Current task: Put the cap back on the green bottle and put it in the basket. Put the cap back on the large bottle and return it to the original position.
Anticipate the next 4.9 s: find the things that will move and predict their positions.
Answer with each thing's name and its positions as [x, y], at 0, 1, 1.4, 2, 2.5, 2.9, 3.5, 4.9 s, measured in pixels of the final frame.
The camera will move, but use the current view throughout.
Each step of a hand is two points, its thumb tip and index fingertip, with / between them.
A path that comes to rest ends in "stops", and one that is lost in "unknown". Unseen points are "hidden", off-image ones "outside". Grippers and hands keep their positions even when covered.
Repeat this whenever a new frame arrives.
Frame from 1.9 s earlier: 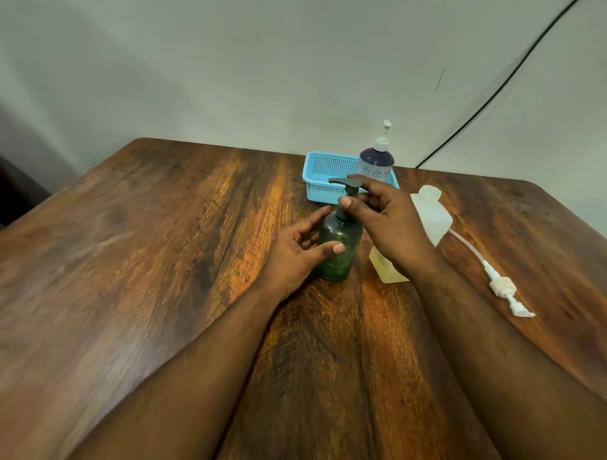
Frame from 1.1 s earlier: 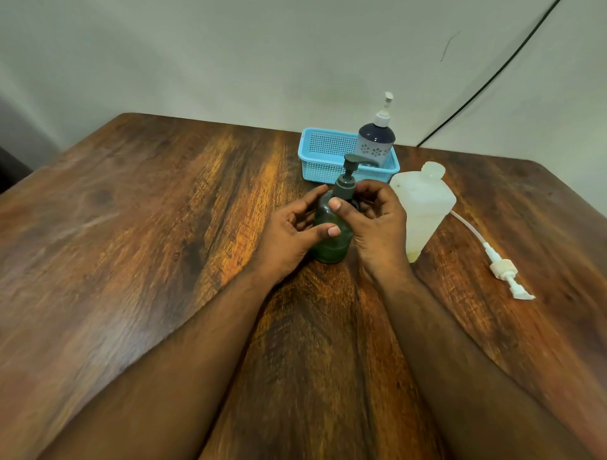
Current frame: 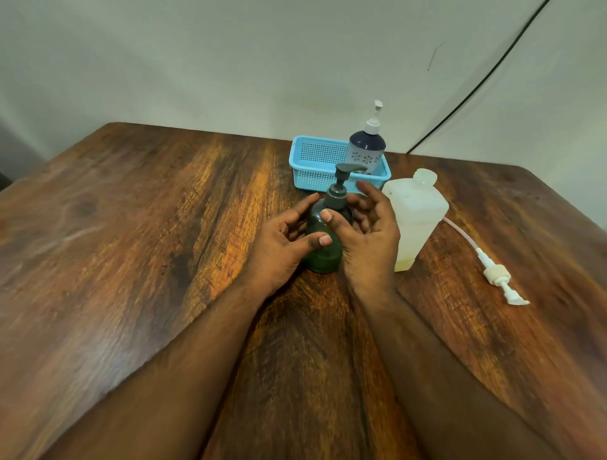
green bottle: [326, 237] [327, 236] [327, 236] [327, 235] [326, 229] [326, 123] [315, 140] [325, 151]
dark green pump cap: [340, 184] [339, 182] [340, 179] [341, 180] [341, 174] [347, 46] [324, 93] [332, 115]
large translucent white bottle: [411, 219] [411, 219] [411, 219] [411, 219] [411, 219] [411, 219] [411, 219] [491, 241]
white pump cap with tube: [495, 273] [495, 273] [495, 273] [495, 273] [495, 273] hidden hidden [514, 268]
left hand: [321, 243]/[311, 199] [322, 244]/[311, 200] [324, 248]/[316, 200] [333, 262]/[321, 208] [336, 255]/[314, 198] [304, 247]/[287, 200] [300, 236]/[288, 204] [435, 254]/[386, 193]
right hand: [325, 212]/[350, 188] [323, 207]/[344, 178] [321, 198]/[333, 180] [326, 204]/[331, 179] [321, 192]/[332, 173] [318, 78]/[328, 68] [312, 110]/[320, 108] [476, 270]/[484, 248]

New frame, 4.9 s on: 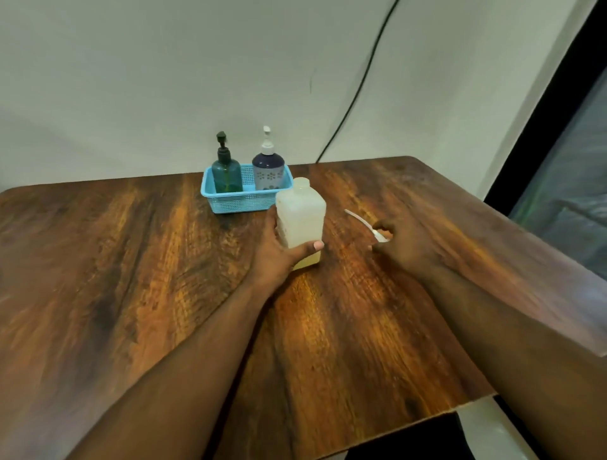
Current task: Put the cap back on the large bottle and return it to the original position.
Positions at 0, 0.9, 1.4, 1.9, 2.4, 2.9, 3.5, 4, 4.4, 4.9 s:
large translucent white bottle: [301, 224] [307, 218] [302, 221] [289, 224] [293, 222] [295, 220] [302, 220] [313, 218] [301, 218] [297, 219]
white pump cap with tube: [385, 238] [421, 137] [358, 138] [297, 151] [303, 170] [302, 174] [304, 174] [309, 169] [302, 171] [299, 170]
left hand: [324, 242]/[280, 202] [312, 199]/[298, 173] [310, 203]/[299, 183] [308, 200]/[297, 182] [311, 209]/[300, 182] [315, 213]/[296, 179] [313, 216]/[293, 181] [319, 220]/[293, 184] [316, 219]/[292, 187] [311, 241]/[294, 208]
right hand: [369, 247]/[372, 228] [417, 152]/[418, 124] [363, 151]/[348, 131] [290, 162]/[298, 101] [292, 188]/[314, 138] [336, 153]/[318, 172] [309, 180]/[304, 171] [287, 181]/[306, 172] [289, 186]/[300, 176] [280, 190]/[292, 177]

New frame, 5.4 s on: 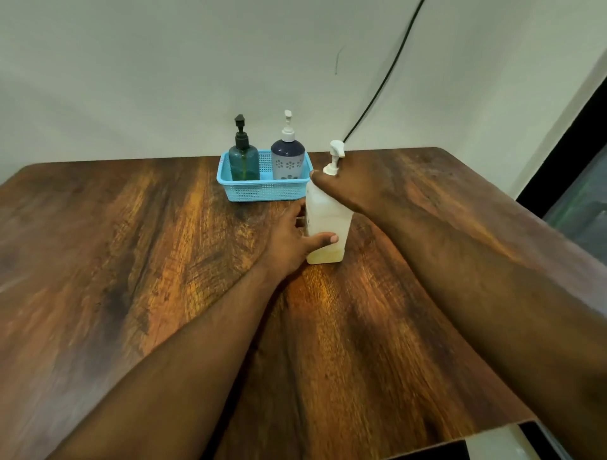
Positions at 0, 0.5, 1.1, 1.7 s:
large translucent white bottle: [328, 221] [355, 200] [455, 146] [452, 144]
white pump cap with tube: [333, 166] [357, 146] [473, 107] [466, 110]
left hand: [338, 234]/[313, 198] [363, 211]/[343, 185] [414, 202]/[402, 172] [427, 195]/[407, 165]
right hand: [309, 168]/[328, 181] [364, 229]/[365, 192] [443, 159]/[473, 146] [438, 153]/[464, 146]

